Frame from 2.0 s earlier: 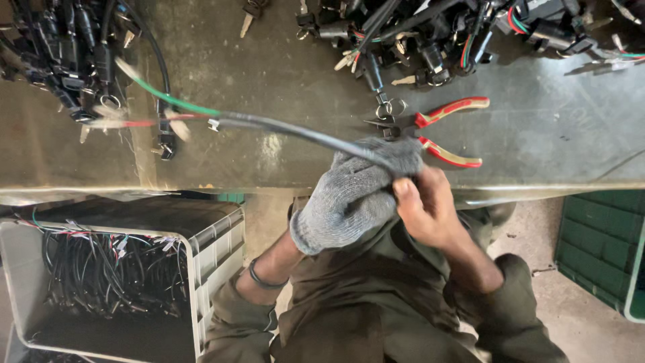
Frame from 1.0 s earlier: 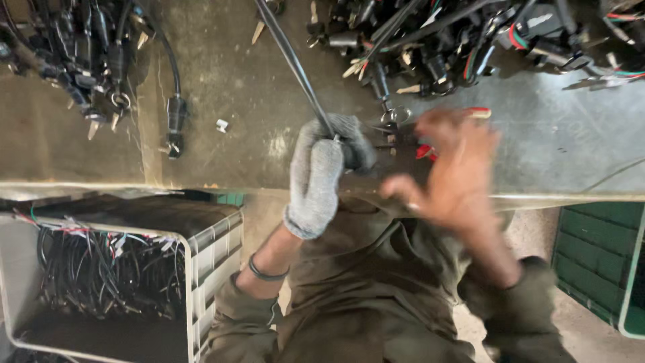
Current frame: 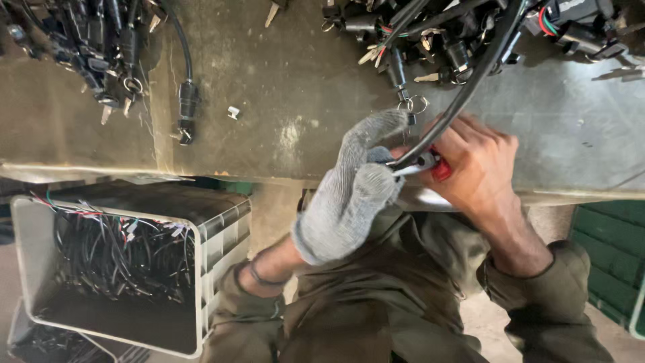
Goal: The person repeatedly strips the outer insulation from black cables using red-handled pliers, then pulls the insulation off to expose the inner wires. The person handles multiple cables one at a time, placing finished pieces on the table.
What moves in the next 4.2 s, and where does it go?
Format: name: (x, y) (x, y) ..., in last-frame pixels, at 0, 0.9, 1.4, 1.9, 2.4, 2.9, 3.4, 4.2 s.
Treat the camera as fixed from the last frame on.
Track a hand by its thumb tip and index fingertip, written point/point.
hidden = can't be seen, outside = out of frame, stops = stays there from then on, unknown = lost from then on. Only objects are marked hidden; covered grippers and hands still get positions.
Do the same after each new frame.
red-handled pliers: (437, 164) (440, 170) (431, 180) (438, 127) stops
black cable with key switch: (456, 109) (460, 115) (460, 133) (187, 72) (189, 33) stops
black cable with key switch: hidden hidden hidden hidden (440, 85) (478, 134) (434, 109) (367, 202)
left hand: (385, 192)/(385, 145) (398, 178)/(397, 129) (401, 209)/(399, 137) (217, 125)/(181, 71) (388, 131)/(372, 67) (420, 176)/(399, 87) (387, 179)/(406, 166) (333, 158)/(335, 137)
right hand: (411, 158)/(430, 137) (430, 172)/(443, 154) (409, 166)/(418, 158) (409, 150)/(449, 93) (519, 103)/(509, 81) (516, 108)/(511, 100) (479, 109)/(509, 87) (390, 222)/(402, 217)

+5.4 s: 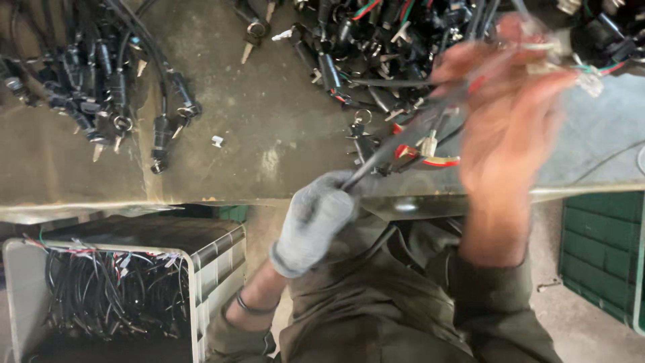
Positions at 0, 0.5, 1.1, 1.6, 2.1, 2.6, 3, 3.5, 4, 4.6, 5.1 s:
red-handled pliers: (411, 142) (411, 142) (411, 142) (411, 142) (411, 142) (411, 142) (411, 142) (405, 139) (463, 115) (393, 190) (389, 188)
black cable with key switch: (395, 143) (337, 189) (331, 175) (332, 184) (333, 242) (313, 157) (282, 144) (342, 126) (343, 127) (397, 135) (375, 141)
black cable with key switch: (443, 139) (443, 139) (443, 139) (443, 139) (443, 139) (443, 139) (448, 116) (449, 109) (442, 136) stops
left hand: (352, 201)/(368, 191) (373, 201)/(371, 172) (392, 199)/(365, 161) (387, 206)/(368, 164) (362, 253)/(371, 219) (357, 212)/(365, 184) (322, 198)/(330, 181) (351, 194)/(362, 175) (331, 189)/(356, 171) (344, 198)/(351, 159) (372, 213)/(343, 156)
right hand: (493, 115)/(508, 73) (398, 184)/(395, 157) (402, 191)/(396, 164) (398, 192)/(388, 190) (370, 240)/(362, 235) (383, 214)/(375, 188) (409, 151)/(415, 132) (408, 164)/(409, 128) (485, 140)/(464, 116) (382, 185)/(387, 170) (376, 196)/(375, 173)

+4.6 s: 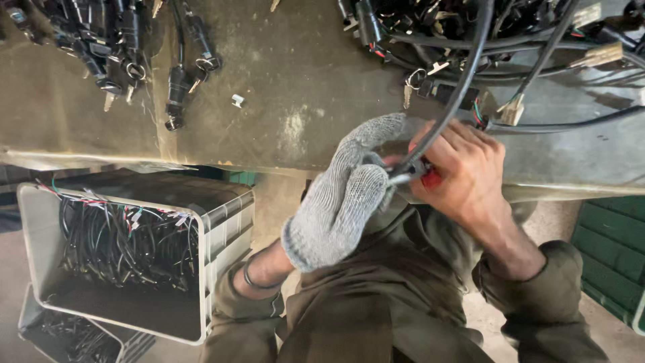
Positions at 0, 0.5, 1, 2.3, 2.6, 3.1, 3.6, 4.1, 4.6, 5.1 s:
red-handled pliers: (425, 171) (422, 170) (428, 174) (416, 122) stops
black cable with key switch: (448, 111) (421, 116) (467, 109) hidden outside stops
black cable with key switch: (524, 129) (524, 129) (524, 129) (539, 118) (553, 126) (537, 161) (518, 164) (511, 165) (495, 163) (490, 163)
left hand: (375, 177)/(386, 134) (401, 195)/(380, 130) (390, 177)/(389, 131) (208, 60)/outside (445, 153)/(486, 97) (451, 183)/(471, 139) (439, 178)/(449, 143) (409, 172)/(440, 153) (423, 177)/(437, 151) (416, 180)/(439, 155)
right hand: (410, 164)/(419, 149) (403, 175)/(405, 150) (410, 173)/(425, 152) (463, 138)/(481, 116) (496, 133)/(502, 124) (480, 161)/(495, 158) (456, 170)/(478, 168) (464, 178)/(455, 169) (460, 175)/(457, 168) (460, 171)/(479, 163)

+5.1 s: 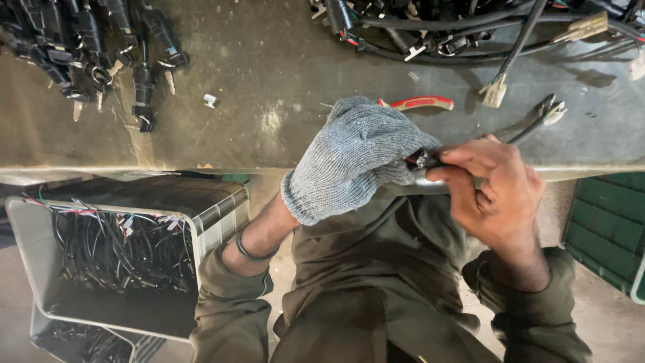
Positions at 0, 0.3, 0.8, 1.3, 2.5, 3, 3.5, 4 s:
left hand: (401, 171)/(421, 145) (405, 167)/(413, 124) (409, 173)/(419, 131) (404, 175)/(416, 136) (403, 165)/(410, 131) (404, 165)/(407, 124) (407, 169)/(407, 127) (405, 168)/(406, 129)
right hand: (446, 159)/(464, 150) (433, 159)/(447, 148) (427, 157)/(441, 148) (423, 164)/(444, 152) (437, 151)/(446, 155) (424, 153)/(439, 143) (423, 151)/(445, 148) (416, 158)/(439, 148)

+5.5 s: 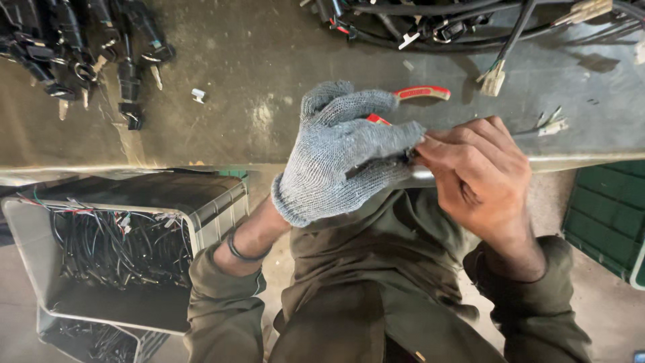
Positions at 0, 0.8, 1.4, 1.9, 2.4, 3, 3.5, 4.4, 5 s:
black cable with key switch: (459, 149) (427, 173) (324, 99) (385, 98) (420, 105) (330, 176) (331, 183) (324, 184) (322, 164)
left hand: (404, 167)/(419, 131) (368, 206)/(354, 190) (349, 136)/(356, 107) (388, 140)/(397, 113) (414, 151)/(433, 133) (388, 175)/(372, 157) (389, 176)/(378, 153) (392, 176)/(382, 157) (353, 188)/(350, 160)
right hand: (431, 148)/(433, 143) (443, 182)/(496, 127) (381, 170)/(384, 123) (402, 193)/(387, 181) (448, 193)/(423, 220) (397, 163)/(402, 136) (406, 154)/(404, 118) (404, 162)/(408, 138) (420, 148)/(427, 124)

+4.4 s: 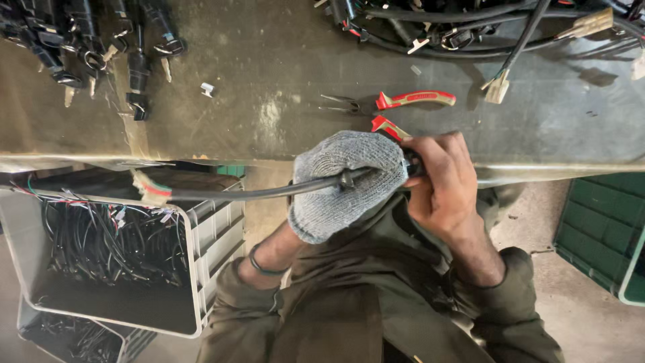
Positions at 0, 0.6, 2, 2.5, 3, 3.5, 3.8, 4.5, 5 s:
black cable with key switch: (328, 183) (327, 162) (510, 164) (335, 147) (331, 172) (336, 152) (338, 135) (326, 136) (344, 95)
left hand: (396, 177)/(387, 158) (359, 186)/(356, 159) (435, 212)/(441, 195) (395, 159)/(383, 126) (387, 178)/(376, 159) (421, 167)/(400, 142) (418, 164)/(407, 136) (405, 190)/(417, 151) (387, 171)/(394, 163)
right hand: (407, 165)/(412, 141) (423, 152)/(431, 128) outside/(644, 101) (428, 158)/(418, 138) (432, 145)/(424, 117) (439, 150)/(439, 125) (421, 160)/(429, 130) (404, 165)/(392, 165) (402, 173)/(396, 144)

